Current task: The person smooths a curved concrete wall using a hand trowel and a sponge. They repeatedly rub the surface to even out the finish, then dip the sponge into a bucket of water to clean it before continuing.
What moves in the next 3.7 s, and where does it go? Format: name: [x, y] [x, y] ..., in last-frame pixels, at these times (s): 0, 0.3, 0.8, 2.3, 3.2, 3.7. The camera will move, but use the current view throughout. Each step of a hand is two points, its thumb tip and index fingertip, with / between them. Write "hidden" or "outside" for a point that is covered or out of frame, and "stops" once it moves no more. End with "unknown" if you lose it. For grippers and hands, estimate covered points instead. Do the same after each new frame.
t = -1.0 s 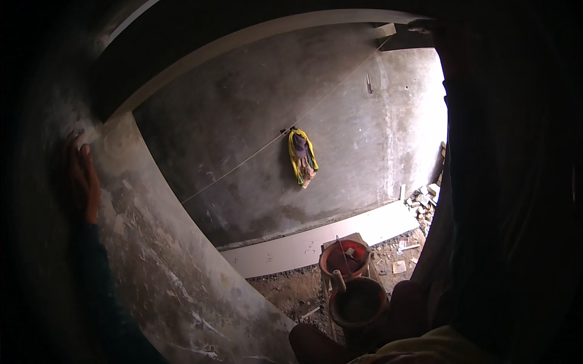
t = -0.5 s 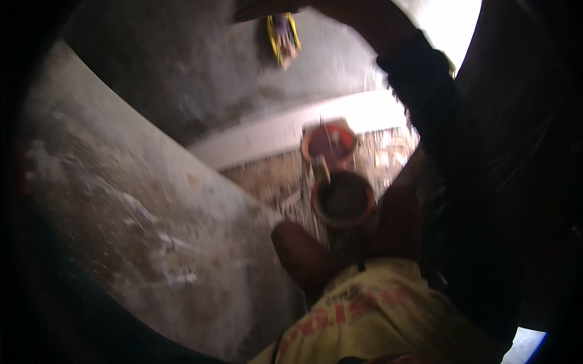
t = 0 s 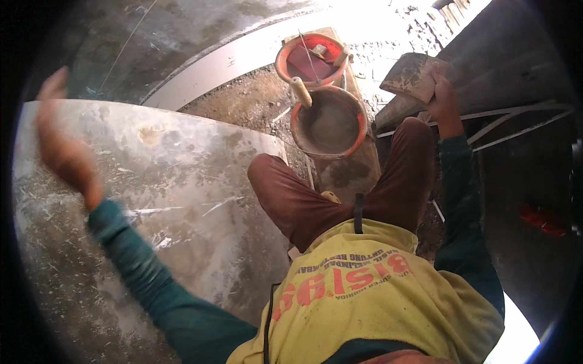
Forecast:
orange bucket with water and tools: [312, 60] [317, 59] [314, 60] [286, 213] [355, 251] [357, 253]
rectangular plastering float: [413, 77] [417, 102] [406, 161] [427, 137] [488, 130] [484, 130]
left hand: [104, 85]/[114, 58] [298, 29]/[289, 29] [282, 19]/[293, 29] [246, 245]/[269, 242] [340, 295]/[357, 286] [353, 298]/[365, 287]
right hand: [423, 81]/[419, 64] [449, 101]/[428, 89] [441, 154]/[415, 151] [445, 108]/[425, 125] [485, 101]/[481, 119] [478, 99]/[475, 118]

